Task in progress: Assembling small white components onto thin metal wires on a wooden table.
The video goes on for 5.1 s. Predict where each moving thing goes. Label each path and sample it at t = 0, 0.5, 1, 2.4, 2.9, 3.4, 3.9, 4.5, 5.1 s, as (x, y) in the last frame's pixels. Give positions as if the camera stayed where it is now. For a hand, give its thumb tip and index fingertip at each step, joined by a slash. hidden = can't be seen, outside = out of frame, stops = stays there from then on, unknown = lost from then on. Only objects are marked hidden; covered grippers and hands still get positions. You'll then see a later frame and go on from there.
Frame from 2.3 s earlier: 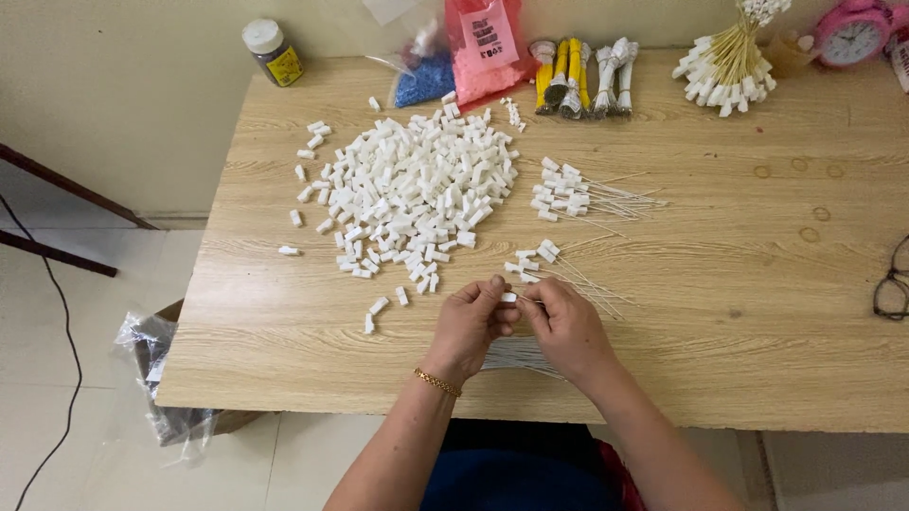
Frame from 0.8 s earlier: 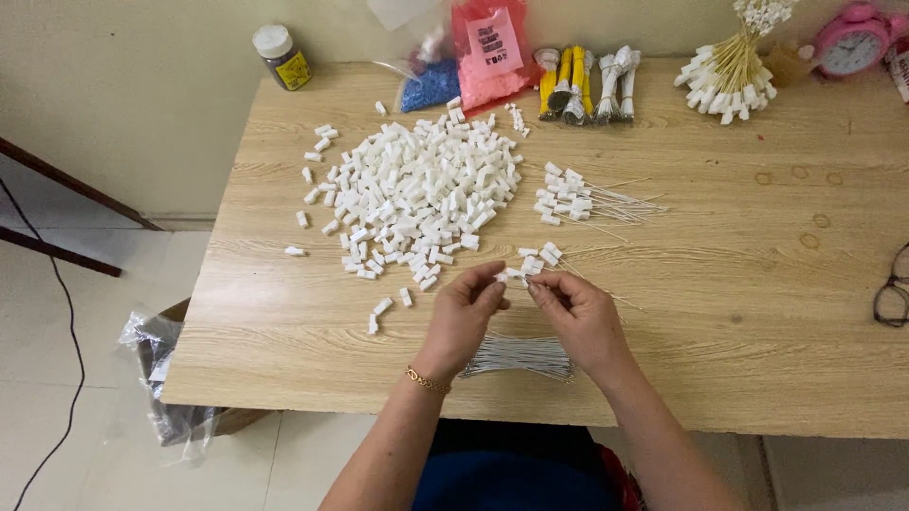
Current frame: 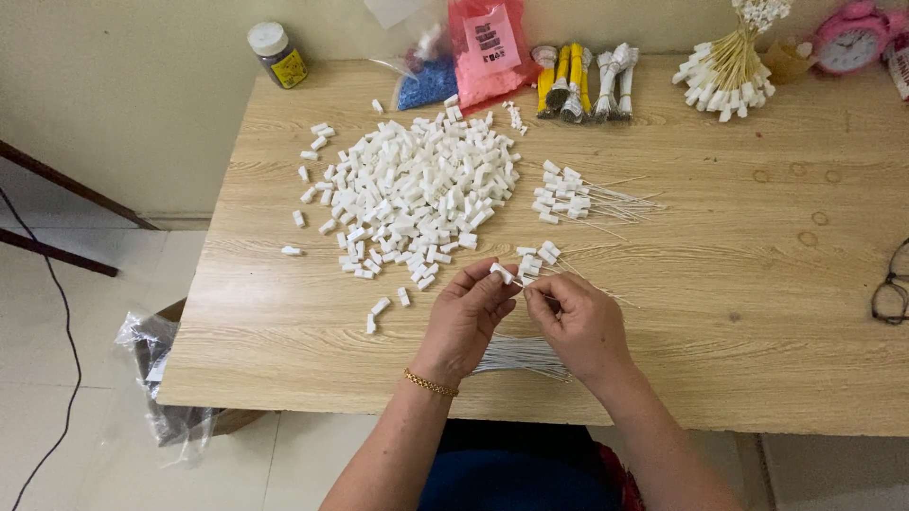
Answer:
large bundle of white wires: (517, 355) (517, 355) (517, 355) (494, 345) (509, 348) (516, 352) (520, 352) (523, 352) (516, 353)
small bunch of thin wires: hidden hidden hidden hidden hidden hidden (502, 299) (522, 290) (563, 242)
small white component: (504, 274) (509, 275) (515, 280) (557, 237) (557, 237) (557, 237) (557, 237) (557, 237) hidden
left hand: (499, 275)/(496, 263) (503, 278)/(498, 267) (513, 280)/(507, 272) (481, 358)/(467, 336) (486, 351)/(476, 324) (513, 364)/(508, 337) (507, 363)/(505, 344) (513, 360)/(508, 344) (471, 252)/(474, 247)
right hand: (529, 291)/(530, 294) (532, 291)/(532, 289) (531, 291)/(533, 293) (501, 353)/(508, 336) (513, 335)/(512, 328) (508, 321)/(508, 323) (512, 303)/(508, 302) (522, 297)/(538, 309) (556, 254)/(554, 247)

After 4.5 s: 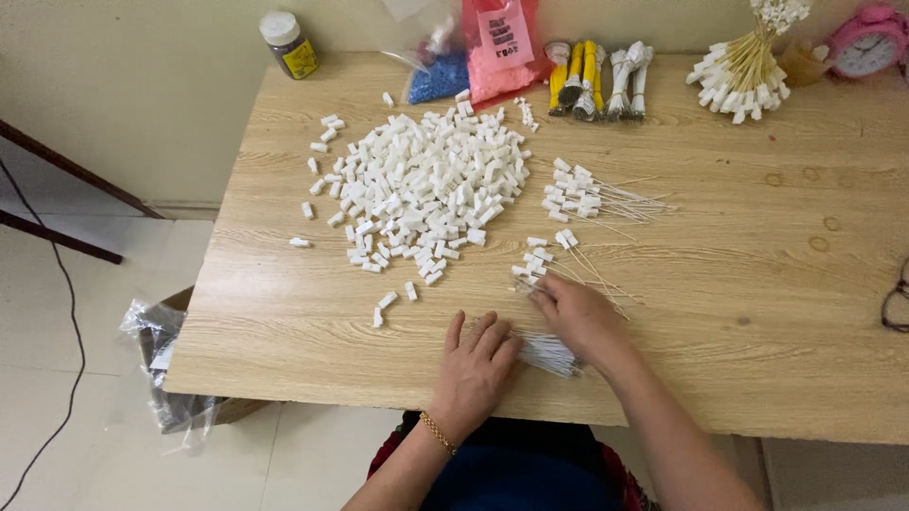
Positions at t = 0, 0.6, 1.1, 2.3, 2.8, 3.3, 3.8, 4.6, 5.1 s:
small bunch of thin wires: (531, 288) (573, 242) (568, 261) (565, 295) (558, 302) (549, 302) (539, 300) (559, 263) (572, 243)
small white component: hidden hidden hidden (520, 302) (501, 285) (502, 291) (506, 299) (531, 260) (543, 244)
left hand: (521, 359)/(517, 342) (480, 249)/(483, 244) (477, 265)/(482, 266) (509, 290)/(514, 281) (485, 281)/(497, 269) (486, 278)/(496, 289) (491, 283)/(494, 295) (515, 255)/(505, 246) (516, 250)/(515, 244)
right hand: (531, 296)/(547, 308) (566, 253)/(564, 246) (555, 277)/(557, 281) (546, 294)/(543, 298) (532, 304)/(538, 307) (530, 304)/(535, 304) (521, 306)/(526, 307) (559, 269)/(555, 265) (565, 245)/(565, 241)

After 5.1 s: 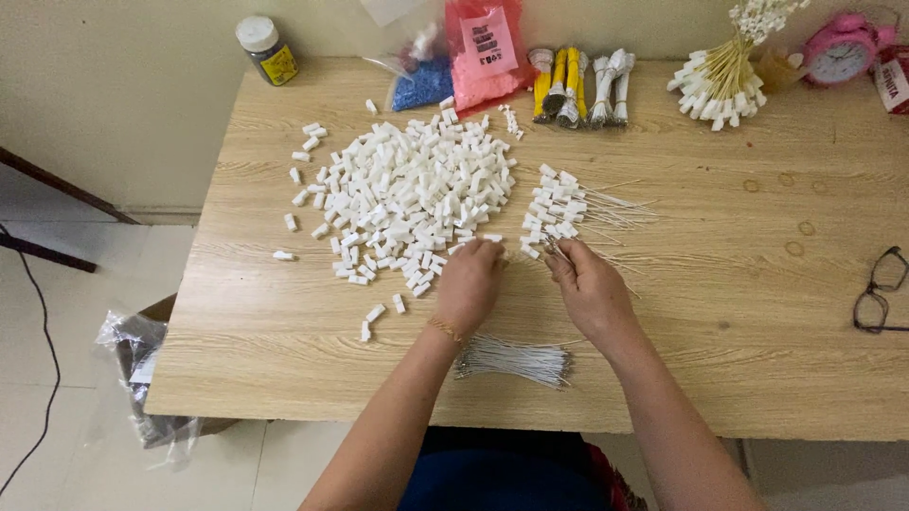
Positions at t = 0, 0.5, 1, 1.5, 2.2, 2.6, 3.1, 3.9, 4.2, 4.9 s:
small bunch of thin wires: (560, 254) (539, 303) (556, 297) (552, 308) (539, 312) (534, 306) (537, 287) (553, 270) (533, 300) (545, 295)
small white component: hidden hidden hidden (496, 293) (506, 295) (505, 298) (508, 276) (527, 263) stops
small white component: (491, 237) (491, 237) (491, 237) (491, 237) (491, 237) (491, 237) (491, 237) (503, 256) hidden hidden
left hand: (504, 259)/(502, 253) (505, 306)/(510, 297) (507, 301)/(513, 305) (490, 297)/(496, 286) (493, 295)/(493, 288) (494, 294)/(491, 288) (515, 279)/(507, 271) (506, 264)/(512, 251) (494, 289)/(498, 283) (507, 290)/(511, 290)
right hand: (553, 256)/(553, 251) (519, 313)/(522, 314) (532, 305)/(531, 305) (527, 310)/(529, 306) (518, 317)/(531, 318) (517, 308)/(520, 308) (531, 296)/(533, 293) (545, 275)/(536, 273) (530, 304)/(518, 301) (531, 300)/(524, 293)

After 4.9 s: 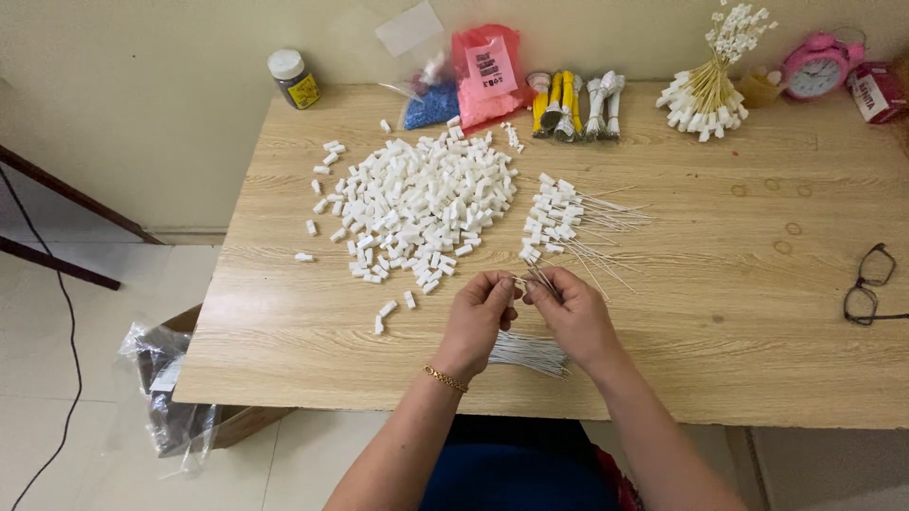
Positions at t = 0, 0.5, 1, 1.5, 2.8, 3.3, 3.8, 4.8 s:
small white component: hidden hidden (504, 281) (509, 287) (527, 266) hidden hidden hidden
left hand: (510, 281)/(514, 281) (512, 282)/(516, 282) (492, 267)/(495, 268) (498, 276)/(499, 279) (473, 255)/(469, 251) (503, 269)/(508, 254) (511, 274)/(517, 271) (498, 270)/(503, 261)
right hand: (531, 286)/(525, 281) (526, 290)/(525, 282) (523, 297)/(529, 299) (522, 293)/(525, 293) (547, 273)/(544, 272) (534, 274)/(530, 268) (526, 289)/(526, 277) (520, 286)/(525, 286)

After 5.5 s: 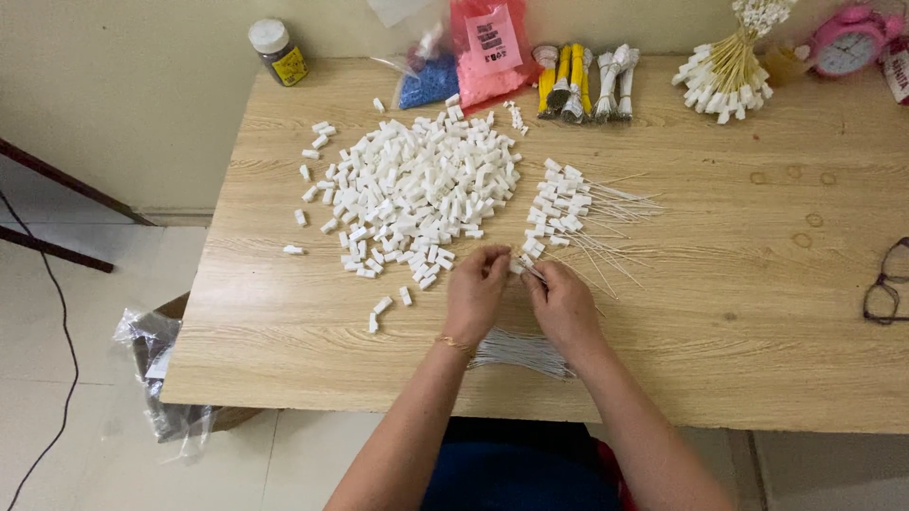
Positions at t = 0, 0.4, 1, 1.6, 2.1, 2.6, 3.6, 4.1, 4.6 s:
small bunch of thin wires: (535, 274) (550, 259) (532, 278) (540, 279) (538, 288) (535, 287) (542, 286) (551, 259) (530, 279)
small white component: (517, 267) (537, 262) (537, 262) (537, 262) (537, 262) (537, 262) (537, 262) hidden hidden
small white component: hidden hidden hidden hidden (505, 275) (507, 277) (520, 279) (524, 259) (524, 259)
left hand: (506, 258)/(508, 251) (481, 234)/(480, 235) (511, 283)/(515, 272) (513, 280)/(515, 281) (493, 268)/(498, 264) (494, 267)/(496, 268) (512, 272)/(510, 271) (477, 241)/(478, 235) (497, 264)/(505, 256)
right hand: (526, 274)/(531, 275) (551, 256)/(547, 252) (530, 284)/(531, 284) (524, 285)/(526, 284) (528, 294)/(529, 292) (520, 289)/(528, 290) (529, 284)/(535, 287) (547, 265)/(544, 260) (525, 289)/(524, 284)

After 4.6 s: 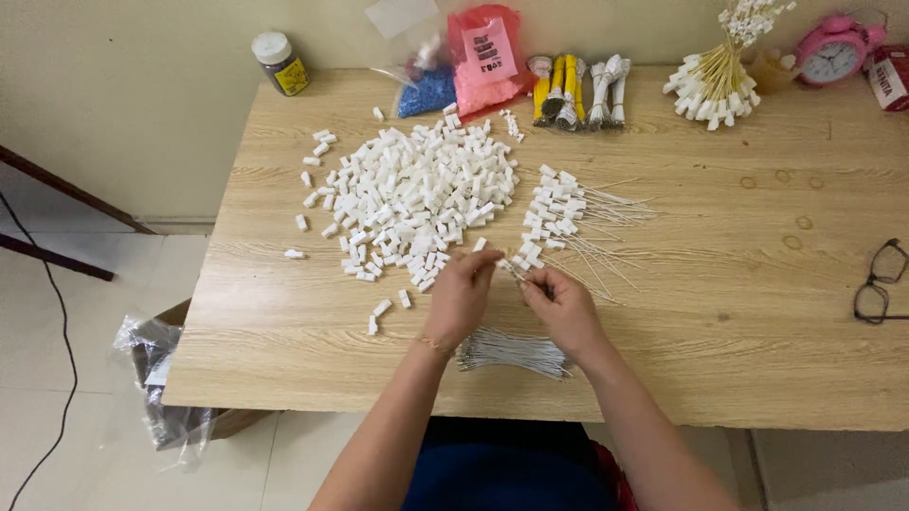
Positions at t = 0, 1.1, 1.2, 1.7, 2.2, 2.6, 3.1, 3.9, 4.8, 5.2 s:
small white component: hidden (493, 279) (494, 275) (503, 277) (507, 280) (513, 279) (516, 265) hidden hidden hidden
small white component: (480, 244) (480, 244) (480, 244) (480, 244) (480, 244) (480, 244) hidden hidden (494, 272) (502, 276)
right hand: (522, 290)/(521, 286) (523, 291)/(520, 291) (518, 295)/(519, 296) (513, 293)/(519, 293) (522, 288)/(525, 290) (528, 284)/(528, 285) (536, 284)/(527, 265) (515, 283)/(513, 280) (513, 294)/(517, 290) (512, 291)/(515, 291)

